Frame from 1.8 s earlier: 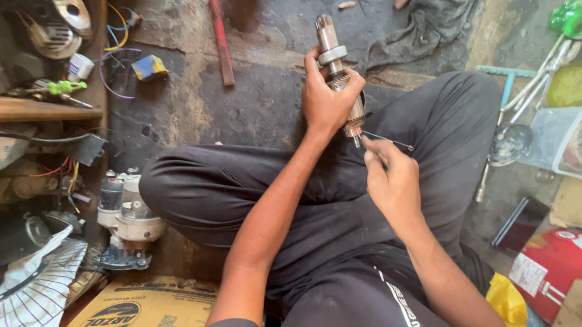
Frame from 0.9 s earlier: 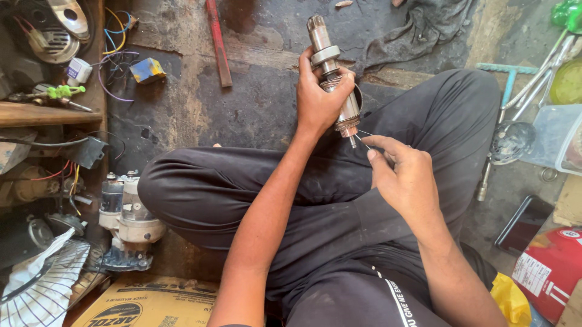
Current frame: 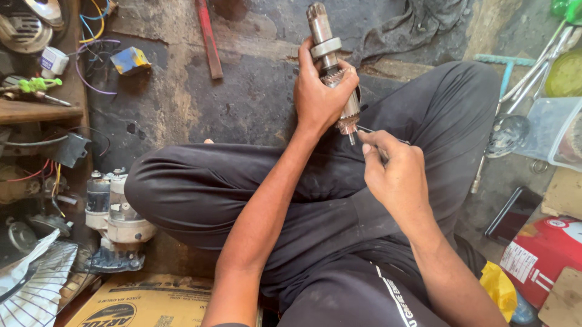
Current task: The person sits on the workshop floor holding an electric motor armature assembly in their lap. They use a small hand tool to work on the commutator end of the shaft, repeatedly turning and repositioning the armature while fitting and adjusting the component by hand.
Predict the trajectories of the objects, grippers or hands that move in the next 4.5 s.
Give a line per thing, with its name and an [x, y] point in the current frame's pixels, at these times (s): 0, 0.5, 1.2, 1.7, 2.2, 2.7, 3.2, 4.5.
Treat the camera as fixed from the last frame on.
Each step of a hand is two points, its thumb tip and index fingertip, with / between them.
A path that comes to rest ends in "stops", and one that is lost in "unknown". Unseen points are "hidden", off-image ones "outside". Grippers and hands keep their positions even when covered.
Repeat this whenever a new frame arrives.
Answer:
left hand: [351, 69]/[317, 35] [346, 64]/[314, 29] [351, 66]/[319, 30] [355, 70]/[322, 34] [353, 69]/[321, 33] [351, 65]/[321, 30] [351, 66]/[324, 31] [341, 61]/[320, 27]
right hand: [368, 145]/[363, 134] [364, 139]/[357, 125] [373, 144]/[364, 134] [367, 145]/[362, 133] [360, 145]/[357, 133] [374, 147]/[367, 131] [366, 145]/[360, 130] [359, 141]/[353, 127]

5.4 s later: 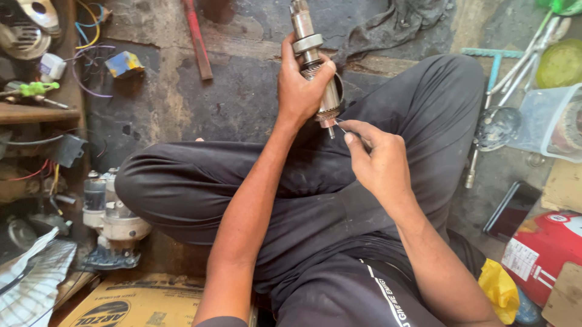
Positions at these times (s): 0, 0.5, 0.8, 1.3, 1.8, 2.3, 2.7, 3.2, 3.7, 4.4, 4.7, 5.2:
wooden-handled awl: [358, 139] [354, 143] [354, 141] [354, 139] [393, 96] [426, 48] stops
thin metal pick: [354, 125] [354, 125] [354, 125] [354, 125] [354, 125] [348, 121] [353, 130] [350, 133] [343, 131] stops
right hand: [349, 134]/[344, 121] [345, 136]/[342, 123] [345, 135]/[343, 122] [347, 134]/[344, 121] [387, 94]/[381, 79] [343, 117]/[343, 111] [357, 129]/[351, 116] [345, 128]/[344, 123] [345, 136]/[345, 133] [344, 131]/[344, 129] [337, 129]/[340, 128] [339, 129]/[340, 126]

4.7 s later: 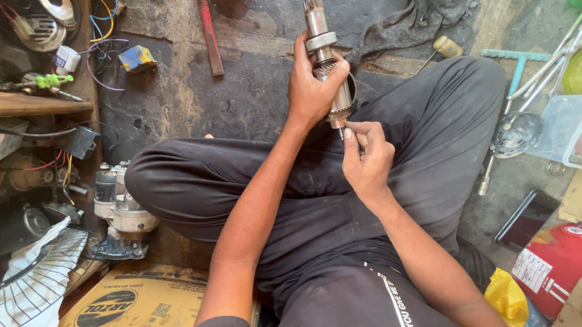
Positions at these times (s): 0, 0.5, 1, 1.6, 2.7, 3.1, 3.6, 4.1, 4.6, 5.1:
right hand: [348, 129]/[351, 128] [350, 129]/[351, 126] [361, 133]/[359, 128] [356, 133]/[355, 127] [349, 122]/[351, 119] [360, 120]/[361, 118] [358, 120]/[358, 116] stops

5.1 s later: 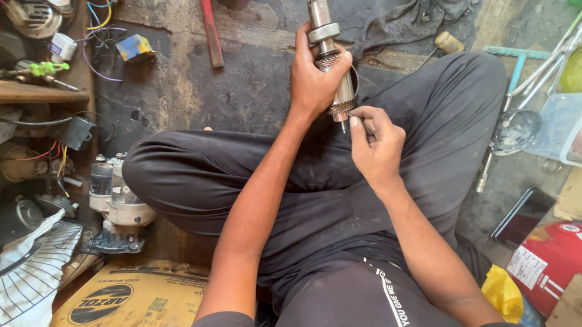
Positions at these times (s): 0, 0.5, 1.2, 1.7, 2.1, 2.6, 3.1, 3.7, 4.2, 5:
thin metal pick: [360, 122] [364, 121] [370, 133] [363, 118] [364, 116] [366, 141] [366, 117] [364, 117] [363, 127] [364, 118]
right hand: [355, 116]/[355, 112] [361, 116]/[356, 110] [370, 132]/[364, 126] [358, 113]/[356, 106] [358, 113]/[356, 108] [362, 138]/[359, 130] [360, 113]/[358, 109] [361, 113]/[358, 110] [359, 128]/[355, 119] [359, 114]/[356, 110]

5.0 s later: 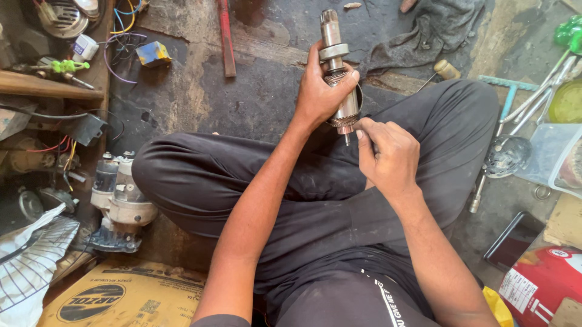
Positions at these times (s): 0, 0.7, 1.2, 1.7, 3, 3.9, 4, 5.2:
thin metal pick: [366, 134] [372, 153] [359, 158] [386, 130] [370, 135] [376, 131] [371, 130] [371, 128]
left hand: [355, 75]/[333, 41] [356, 79]/[335, 43] [357, 80]/[346, 45] [366, 75]/[343, 43] stops
right hand: [361, 130]/[359, 126] [364, 149]/[365, 140] [352, 144]/[342, 146] [385, 129]/[388, 125] [370, 135]/[364, 123] [374, 132]/[370, 126] [368, 130]/[365, 125] [366, 126]/[362, 120]

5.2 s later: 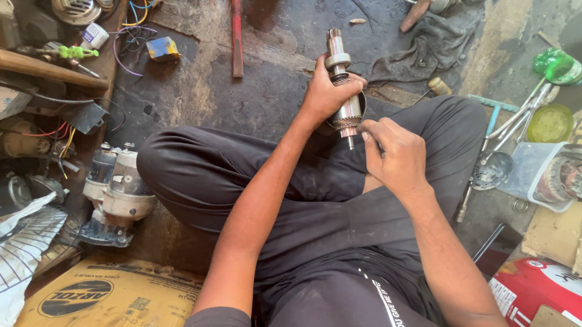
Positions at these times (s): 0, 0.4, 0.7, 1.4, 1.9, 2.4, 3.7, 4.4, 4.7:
thin metal pick: [369, 135] [365, 138] [374, 145] [366, 137] [365, 144] [363, 147] [369, 138] [367, 138] [365, 144]
right hand: [365, 133]/[362, 128] [363, 137]/[360, 127] [369, 146]/[365, 138] [364, 137]/[362, 128] [365, 144]/[361, 132] [362, 145]/[358, 133] [369, 136]/[365, 132] [364, 136]/[359, 131] [359, 147]/[356, 140]

